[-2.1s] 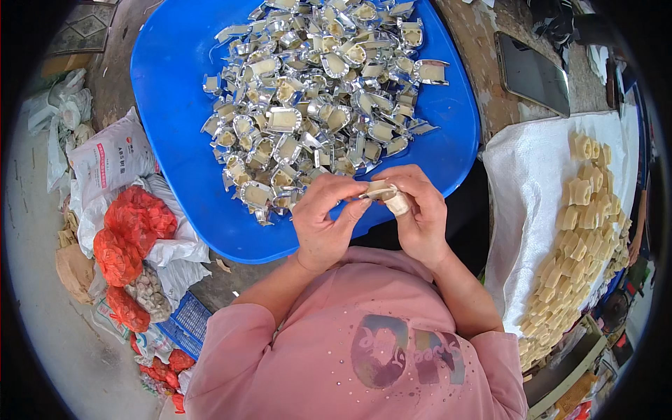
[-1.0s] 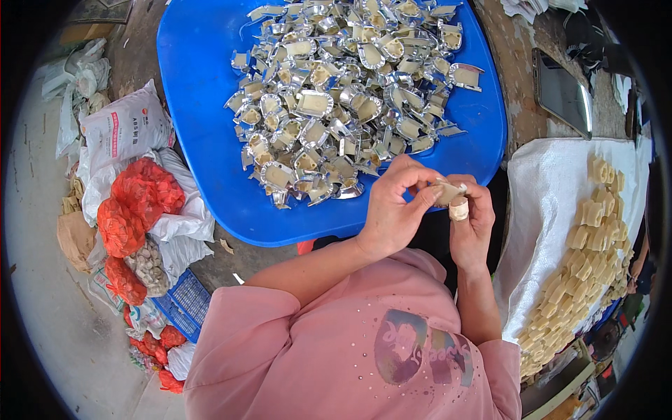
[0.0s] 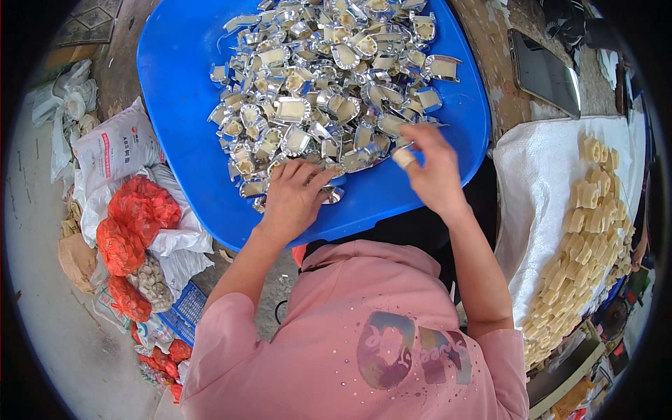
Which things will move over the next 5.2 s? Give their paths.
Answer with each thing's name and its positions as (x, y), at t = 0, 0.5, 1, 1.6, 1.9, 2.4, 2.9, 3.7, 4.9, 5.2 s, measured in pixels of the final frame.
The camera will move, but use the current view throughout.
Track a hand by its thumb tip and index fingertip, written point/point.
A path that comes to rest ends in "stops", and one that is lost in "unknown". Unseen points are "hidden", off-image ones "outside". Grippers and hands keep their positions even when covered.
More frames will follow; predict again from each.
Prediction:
chrome and cream plastic part: hidden hidden (360, 164) (389, 187) (415, 191) (417, 193) (414, 188) hidden hidden hidden
chrome and cream plastic part: hidden hidden hidden hidden hidden hidden hidden hidden (355, 175) (378, 171)
left hand: (322, 196)/(331, 174) (271, 165)/(281, 157) (346, 173)/(347, 151) (380, 186)/(375, 177) (407, 197)/(401, 191) (406, 190)/(403, 182) (401, 186)/(404, 177) (331, 203)/(332, 184) (326, 144)/(363, 147) (348, 170)/(366, 154)
right hand: (403, 155)/(399, 128) (380, 155)/(366, 133) (382, 176)/(362, 156) (401, 195)/(392, 176) (421, 188)/(419, 181) (421, 195)/(423, 185) (416, 190)/(417, 177) (402, 155)/(399, 137) (381, 192)/(363, 170) (398, 182)/(384, 162)

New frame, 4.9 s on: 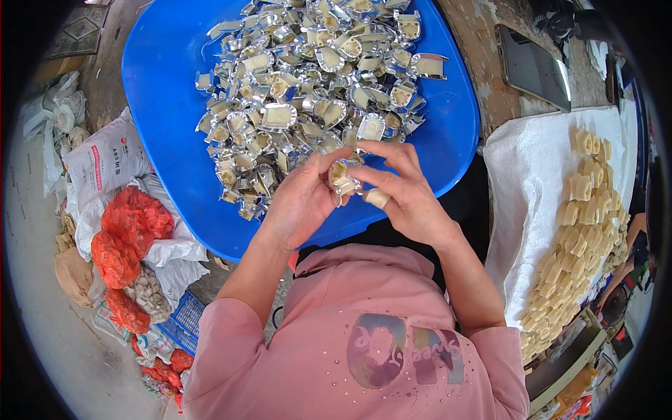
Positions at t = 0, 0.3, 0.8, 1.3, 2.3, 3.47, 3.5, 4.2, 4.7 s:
chrome and cream plastic part: (343, 180) (366, 174) (377, 194) (388, 195) hidden hidden hidden hidden hidden
pile of chrome plastic parts: (310, 102) (310, 102) (310, 102) (310, 102) (308, 98) (304, 96) (304, 96) (297, 93) (297, 94)
left hand: (313, 150)/(350, 150) (336, 175)/(354, 158) (362, 190)/(360, 184) (379, 191)/(372, 182) (258, 195)/(277, 178) (270, 135)/(276, 125) (262, 127)/(268, 116) (185, 101)/(185, 85) (275, 135)/(277, 117)
right hand: (371, 195)/(352, 175) (388, 184)/(372, 165) (389, 198)/(380, 186) (395, 202)/(394, 191) (425, 145)/(432, 113) (412, 158)/(411, 132) (412, 158)/(410, 131) (408, 160)/(405, 135) (405, 161)/(402, 139)

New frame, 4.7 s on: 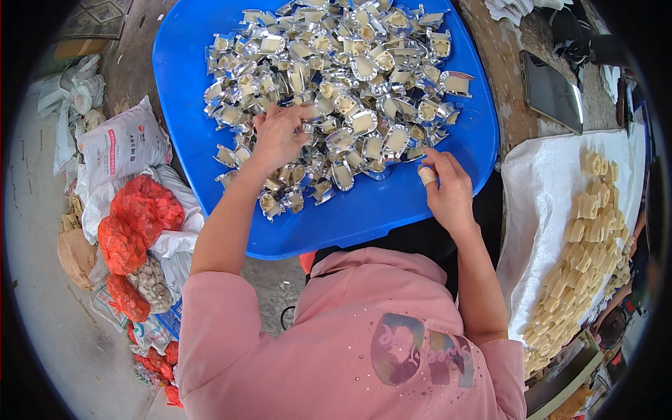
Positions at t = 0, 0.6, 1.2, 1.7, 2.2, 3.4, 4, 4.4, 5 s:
chrome and cream plastic part: hidden (381, 177) (416, 188) (423, 203) (432, 200) (430, 193) (410, 182) (312, 144) (313, 143)
left hand: (302, 137)/(305, 119) (373, 156)/(385, 156) (404, 203)/(404, 185) (417, 201)/(418, 191) (422, 197)/(426, 189) (418, 189)/(417, 181) (393, 182)/(395, 175) (288, 166)/(288, 162) (234, 165)/(235, 151)
right hand: (426, 172)/(426, 151) (395, 200)/(394, 178) (422, 199)/(430, 188) (433, 206)/(438, 193) (438, 203)/(442, 192) (434, 195)/(438, 187) (417, 191)/(417, 179) (424, 188)/(424, 164) (427, 185)/(425, 166)

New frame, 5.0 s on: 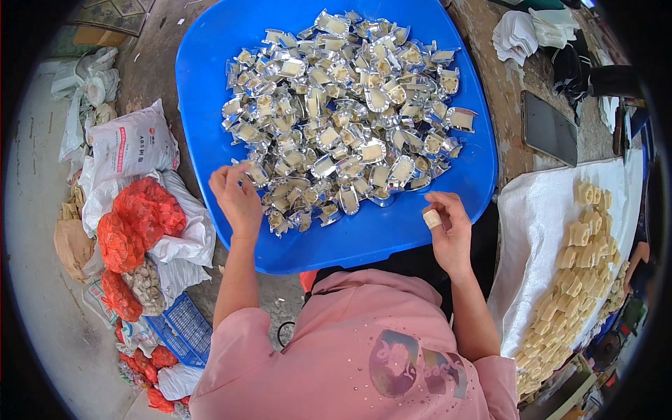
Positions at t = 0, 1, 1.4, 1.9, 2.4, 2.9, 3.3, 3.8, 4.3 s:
chrome and cream plastic part: hidden hidden hidden hidden hidden hidden (345, 62) (417, 195) (437, 214)
left hand: (246, 181)/(249, 167) (384, 101)/(410, 73) (307, 90)/(321, 55) (249, 131)/(239, 103) (352, 105)/(366, 87) (338, 83)/(358, 67) (339, 78)/(346, 68) (405, 183)/(411, 172) (425, 215)/(425, 205)
right hand: (428, 214)/(427, 195) (425, 214)/(429, 197) (422, 213)/(427, 198) (421, 214)/(426, 199) (421, 214)/(426, 199) (419, 215)/(424, 200) (418, 215)/(422, 200) (407, 217)/(431, 189) (435, 227)/(449, 206)

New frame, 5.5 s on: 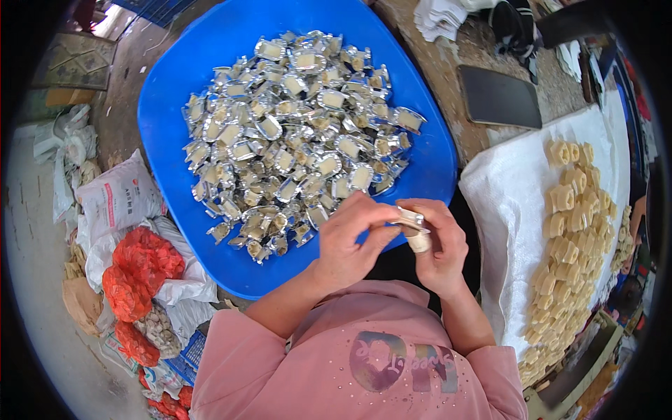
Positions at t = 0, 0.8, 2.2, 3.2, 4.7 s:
chrome and cream plastic part: (408, 219) (390, 225) hidden hidden hidden
left hand: (396, 227)/(393, 212) (380, 222)/(376, 217) (296, 143)/(299, 125) (242, 127)/(249, 105) (282, 180)/(292, 162)
right hand: (407, 227)/(411, 206) (395, 235)/(404, 212) (403, 215)/(407, 185) (404, 212)/(406, 191) (403, 212)/(404, 193)

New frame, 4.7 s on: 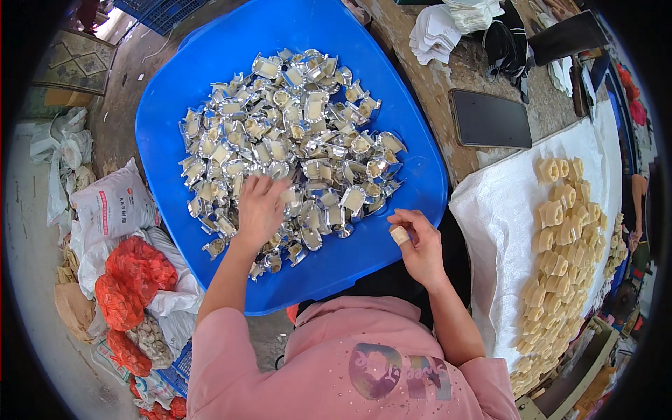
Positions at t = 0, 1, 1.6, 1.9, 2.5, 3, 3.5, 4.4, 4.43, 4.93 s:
left hand: (277, 198)/(287, 180) (309, 157)/(326, 127) (289, 165)/(305, 140) (270, 186)/(281, 158) (212, 217)/(201, 194) (294, 168)/(297, 148) (300, 164)/(298, 147) (299, 207)/(299, 188) (296, 203)/(296, 185) (266, 174)/(267, 171)

